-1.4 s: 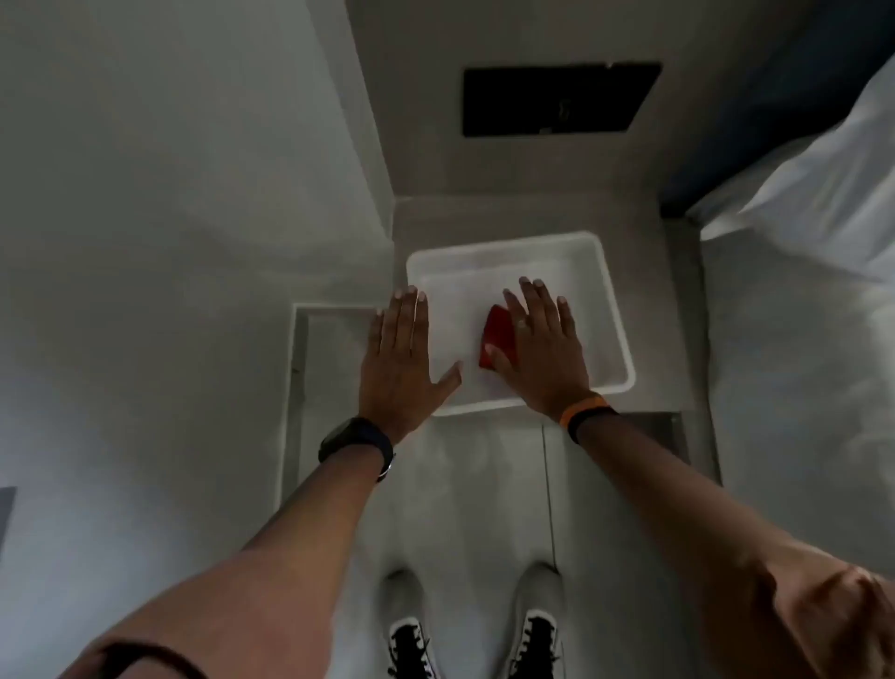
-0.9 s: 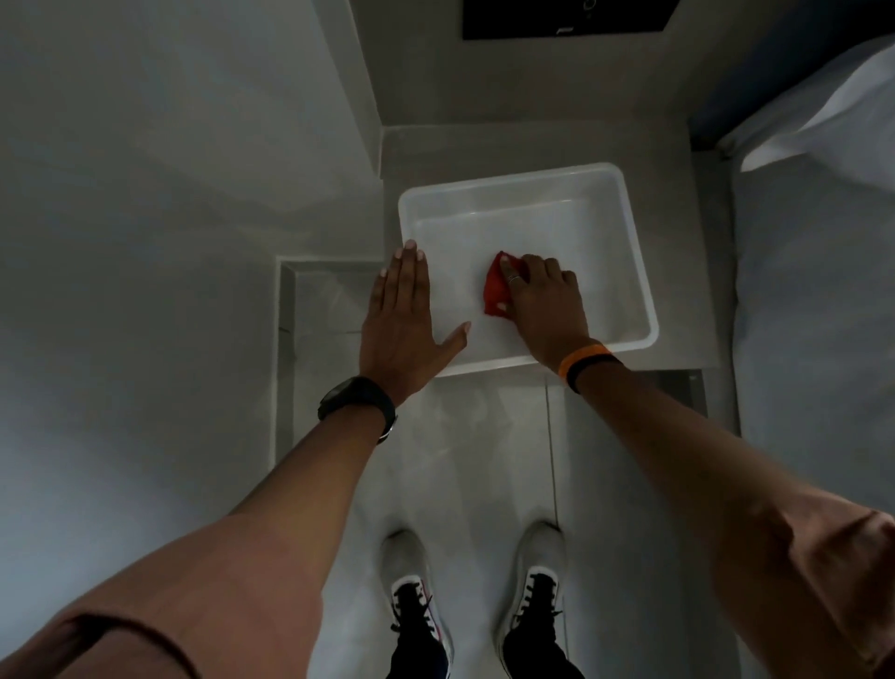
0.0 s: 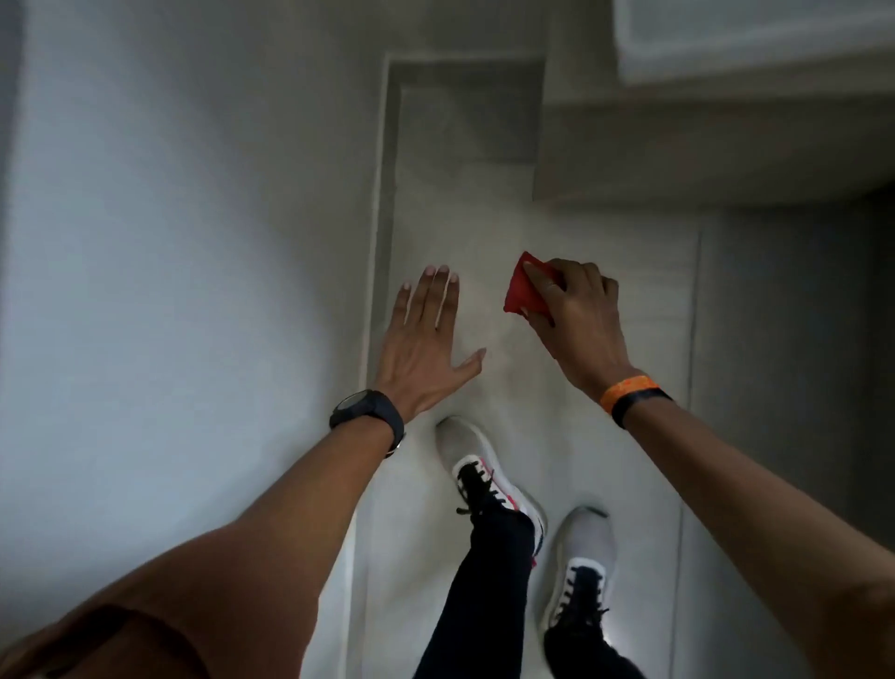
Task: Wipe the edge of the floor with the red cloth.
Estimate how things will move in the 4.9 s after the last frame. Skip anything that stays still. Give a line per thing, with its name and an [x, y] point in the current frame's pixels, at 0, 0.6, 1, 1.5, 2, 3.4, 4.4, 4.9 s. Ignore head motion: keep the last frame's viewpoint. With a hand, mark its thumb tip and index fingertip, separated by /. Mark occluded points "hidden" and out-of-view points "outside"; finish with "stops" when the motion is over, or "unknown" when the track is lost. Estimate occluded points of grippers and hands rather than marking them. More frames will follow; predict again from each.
red cloth: [533, 287] [403, 379] [404, 378] [401, 398] [398, 414] [398, 411] [397, 385] [394, 427]
left hand: [484, 347]/[447, 279] [366, 429]/[366, 354] [354, 440]/[364, 371] [358, 425]/[366, 368] [356, 427]/[363, 369] [357, 422]/[363, 365] stops
right hand: [531, 313]/[537, 262] [408, 398]/[405, 365] [394, 403]/[401, 376] [392, 419]/[385, 385] [392, 437]/[384, 403] [394, 426]/[385, 400] [399, 400]/[384, 375] [394, 442]/[382, 417]

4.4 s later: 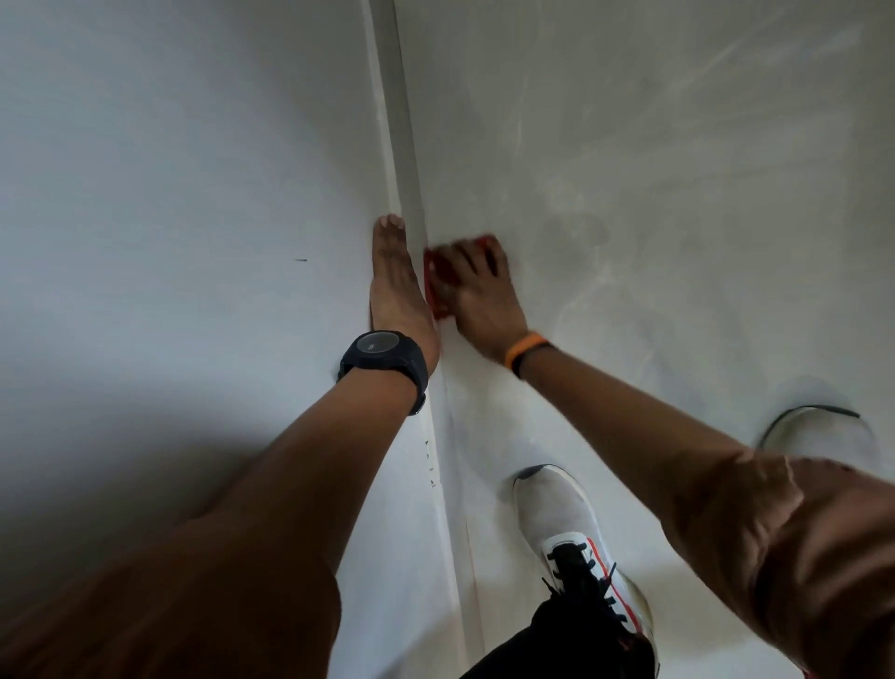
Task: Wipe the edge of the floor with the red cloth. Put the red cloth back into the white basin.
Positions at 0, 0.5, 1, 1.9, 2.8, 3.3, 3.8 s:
red cloth: [457, 274] [466, 338] [448, 200] [452, 271] [461, 320] [578, 309] hidden
left hand: [420, 333]/[402, 241] [422, 333]/[401, 241] [419, 334]/[402, 238] [424, 328]/[402, 236] [420, 331]/[401, 241] [489, 311]/[441, 137] unknown
right hand: [465, 296]/[435, 261] [471, 359]/[446, 325] [444, 221]/[435, 216] [454, 285]/[439, 257] [462, 330]/[443, 302] [575, 325]/[563, 300] unknown

